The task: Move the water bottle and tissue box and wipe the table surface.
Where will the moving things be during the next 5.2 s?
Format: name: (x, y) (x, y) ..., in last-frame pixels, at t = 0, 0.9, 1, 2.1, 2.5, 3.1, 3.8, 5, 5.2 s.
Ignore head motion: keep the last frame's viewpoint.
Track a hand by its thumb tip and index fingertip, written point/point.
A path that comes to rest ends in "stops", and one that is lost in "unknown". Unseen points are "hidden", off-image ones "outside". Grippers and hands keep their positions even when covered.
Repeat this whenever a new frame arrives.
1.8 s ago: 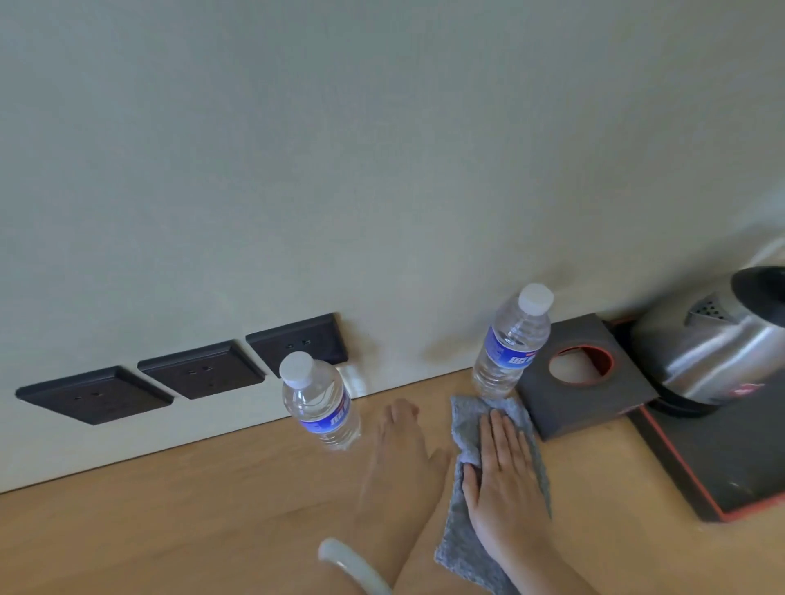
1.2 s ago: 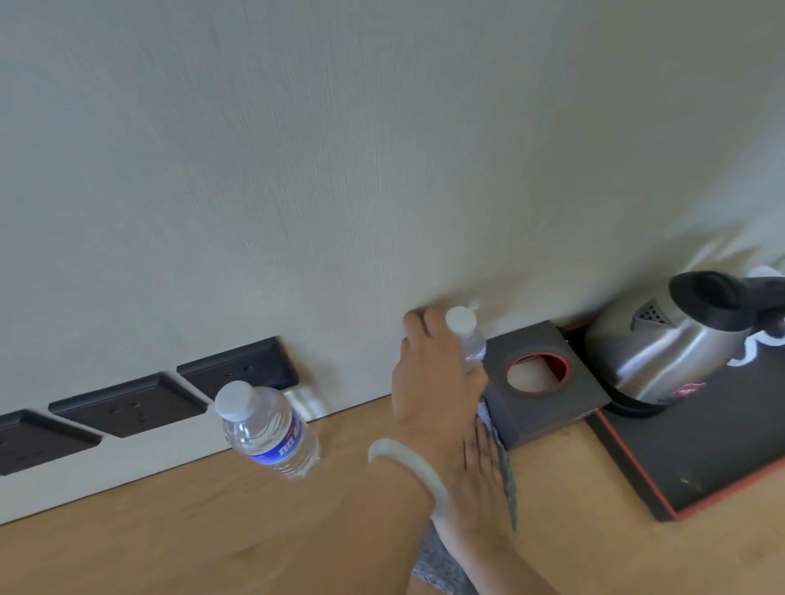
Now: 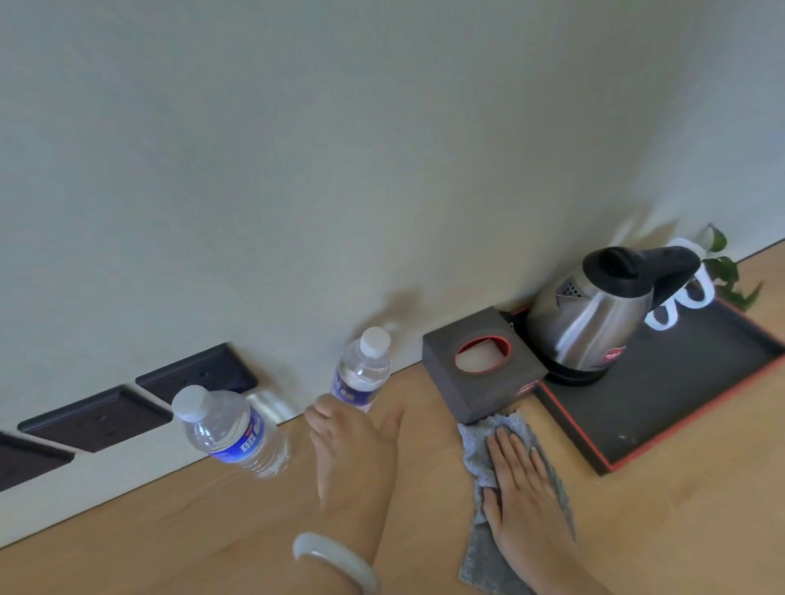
clear water bottle with blue label: (358, 378) (373, 376) (371, 358) (329, 388) (329, 388) (329, 388) (329, 388) (373, 365) (411, 350)
dark gray tissue box with red trim: (483, 363) (483, 363) (483, 363) (484, 359) (440, 381) (415, 369) (463, 369) (485, 363) (485, 363)
gray cleaning cloth: (513, 503) (514, 496) (514, 498) (516, 509) (522, 496) (482, 422) (546, 498) (533, 513) (530, 508)
left hand: (401, 405)/(347, 410) (412, 367)/(385, 339) (394, 364)/(358, 336) (508, 408)/(495, 364) (465, 430)/(455, 397) (435, 422)/(431, 383) (482, 406)/(476, 381) (399, 390)/(370, 379) (439, 372)/(392, 364)
right hand: (487, 481)/(498, 443) (490, 486)/(497, 445) (490, 491)/(497, 446) (486, 486)/(494, 437) (509, 470)/(541, 438) (446, 404)/(441, 365) (516, 496)/(526, 451) (503, 525)/(508, 467) (502, 525)/(503, 476)

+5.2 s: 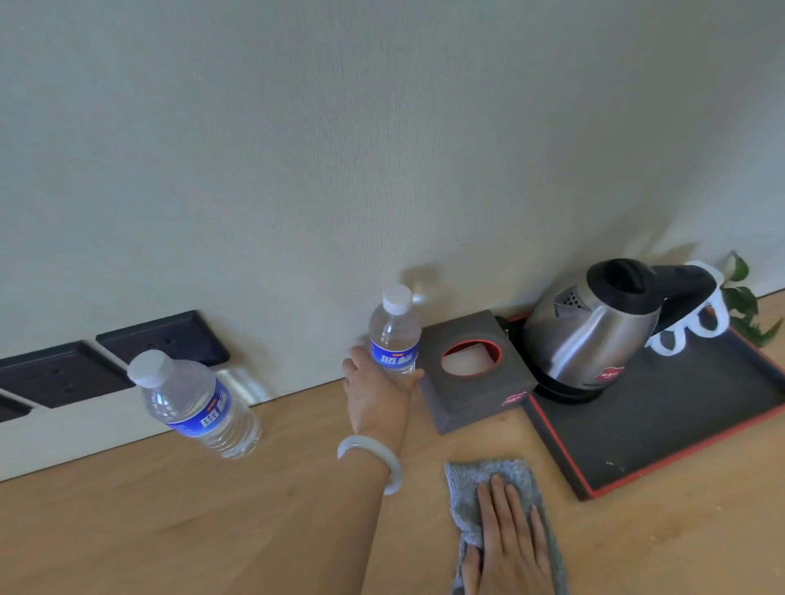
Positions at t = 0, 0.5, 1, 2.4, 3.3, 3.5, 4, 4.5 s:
gray cleaning cloth: (500, 525) (502, 522) (499, 518) (502, 501) (560, 564) (527, 567) outside outside
left hand: (422, 370)/(374, 357) (410, 380)/(378, 360) (240, 453)/(187, 446) (412, 531)/(397, 486) (410, 528)/(395, 479) (405, 522)/(399, 477) outside outside
right hand: (467, 539)/(476, 488) (471, 540)/(481, 486) (470, 539)/(481, 487) (486, 461)/(514, 422) (537, 539)/(537, 479) (506, 549)/(498, 488) outside outside

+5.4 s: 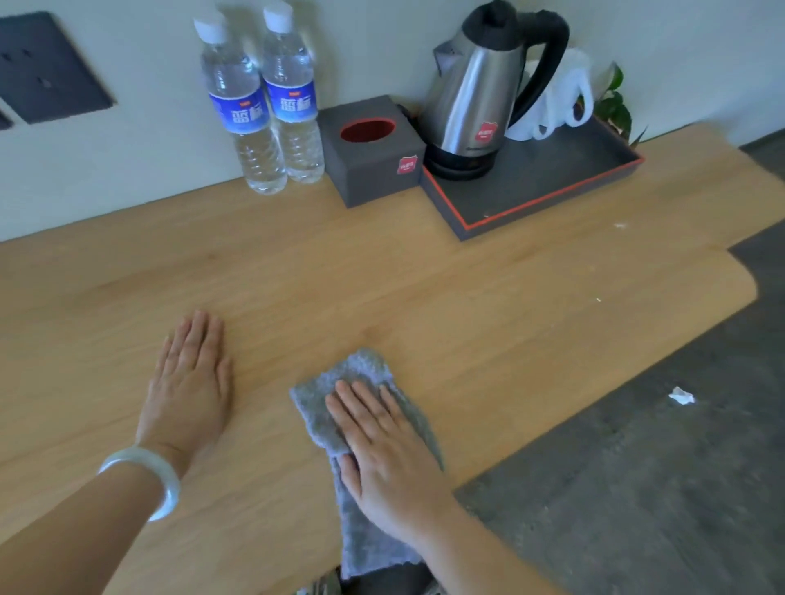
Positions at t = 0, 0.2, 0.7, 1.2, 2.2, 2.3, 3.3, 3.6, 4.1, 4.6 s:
gray cleaning cloth: (368, 456) (538, 381) (536, 372) (550, 345) (507, 314) (576, 297) (578, 297) (543, 287) (557, 277) (609, 280)
left hand: (225, 358)/(209, 326) (303, 357)/(293, 325) (424, 320)/(405, 288) (425, 322)/(407, 291) (425, 324)/(407, 291) (424, 325)/(406, 292) (498, 283)/(481, 264) (502, 281)/(478, 259) (495, 284)/(475, 262) (499, 278)/(475, 260)
right hand: (339, 443)/(340, 390) (517, 358)/(530, 324) (517, 357)/(515, 315) (528, 323)/(531, 288) (490, 297)/(484, 265) (562, 275)/(567, 252) (562, 289)/(542, 259) (518, 277)/(492, 250) (534, 265)/(519, 235) (589, 267)/(579, 234)

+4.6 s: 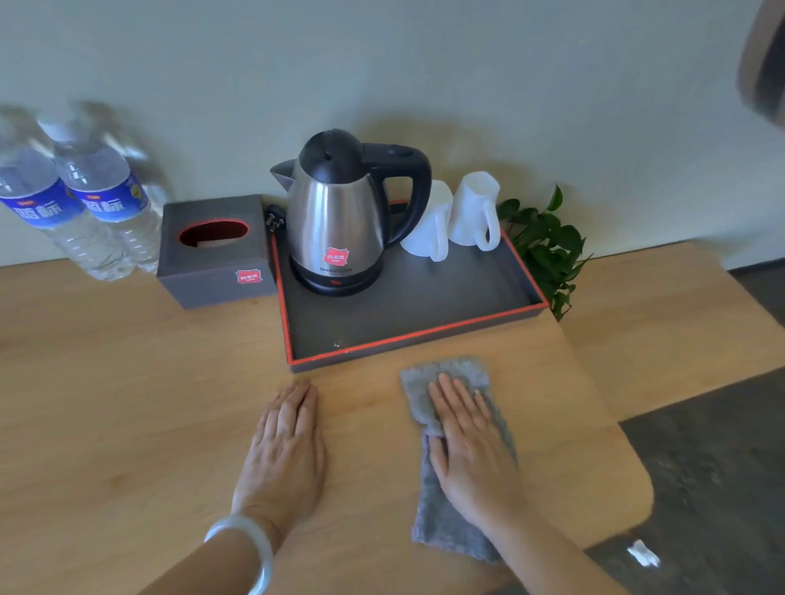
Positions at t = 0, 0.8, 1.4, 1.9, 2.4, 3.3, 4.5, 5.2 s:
gray cleaning cloth: (456, 456) (491, 437) (537, 375) (586, 476) (620, 492) (566, 457) (540, 302) (569, 349)
left hand: (311, 432)/(305, 398) (425, 416)/(420, 385) (428, 414)/(421, 378) (432, 414)/(423, 378) (434, 415)/(424, 378) (430, 416)/(423, 380) (529, 376)/(526, 342) (527, 366)/(521, 334)
right hand: (436, 433)/(440, 386) (464, 422)/(452, 381) (530, 338)/(549, 314) (595, 438)/(618, 414) (607, 489)/(626, 452) (545, 427)/(570, 393) (519, 275)/(505, 248) (552, 327)/(541, 296)

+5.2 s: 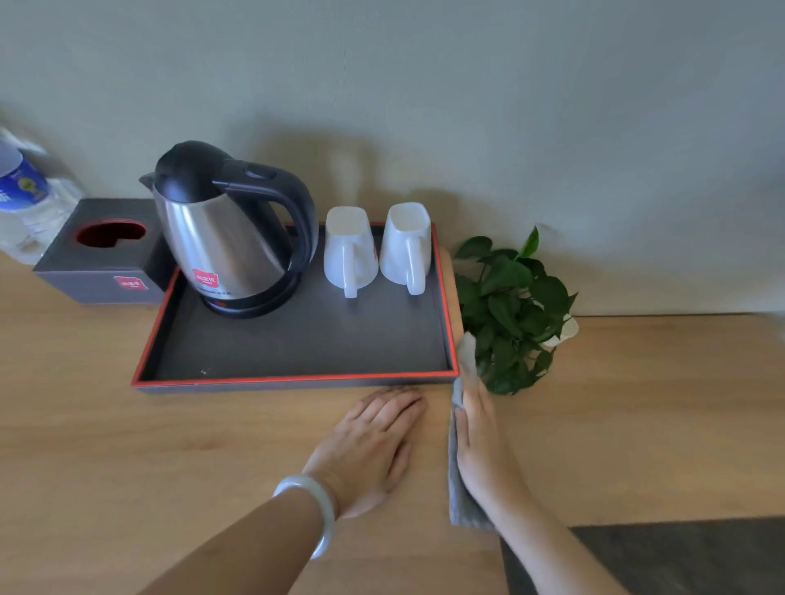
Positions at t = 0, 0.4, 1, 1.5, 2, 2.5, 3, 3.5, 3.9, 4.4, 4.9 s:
gray cleaning cloth: (467, 436) (429, 522) (410, 538) (331, 536) outside (203, 465) outside outside outside (44, 400) outside
left hand: (410, 445)/(420, 402) (405, 434)/(422, 400) (431, 548)/(425, 483) (381, 541)/(365, 471) (64, 561)/(29, 514) (240, 458)/(252, 413) (171, 564)/(154, 500) outside (25, 481)/(45, 425) (79, 400)/(113, 358) outside
right hand: (457, 402)/(450, 362) (377, 517)/(404, 467) (460, 492)/(475, 439) (398, 455)/(402, 409) (380, 457)/(401, 414) (340, 442)/(378, 408) (250, 483)/(260, 435) (93, 453)/(115, 409) (89, 448)/(126, 405) (103, 456)/(140, 413) (92, 448)/(130, 405)

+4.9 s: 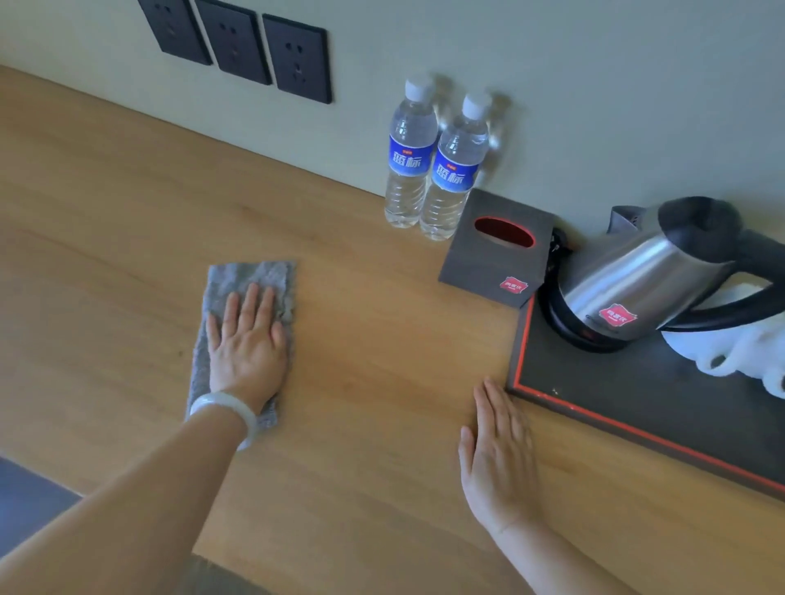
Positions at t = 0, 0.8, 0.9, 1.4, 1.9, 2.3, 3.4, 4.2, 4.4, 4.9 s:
gray cleaning cloth: (243, 346) (84, 447) (98, 445) (102, 380) (275, 317) (160, 265) (258, 210) (213, 196) (119, 215) (57, 265)
left hand: (274, 323)/(266, 289) (117, 424)/(102, 382) (148, 420)/(122, 379) (150, 354)/(136, 313) (307, 337)/(326, 301) (201, 257)/(198, 223) (287, 216)/(304, 194) (245, 189)/(253, 167) (153, 207)/(145, 178) (100, 262)/(102, 225)
right hand: (470, 426)/(481, 393) (358, 330)/(381, 299) (357, 331)/(382, 303) (358, 332)/(383, 305) (356, 330)/(384, 309) (349, 316)/(383, 312) (343, 263)/(382, 255) stops

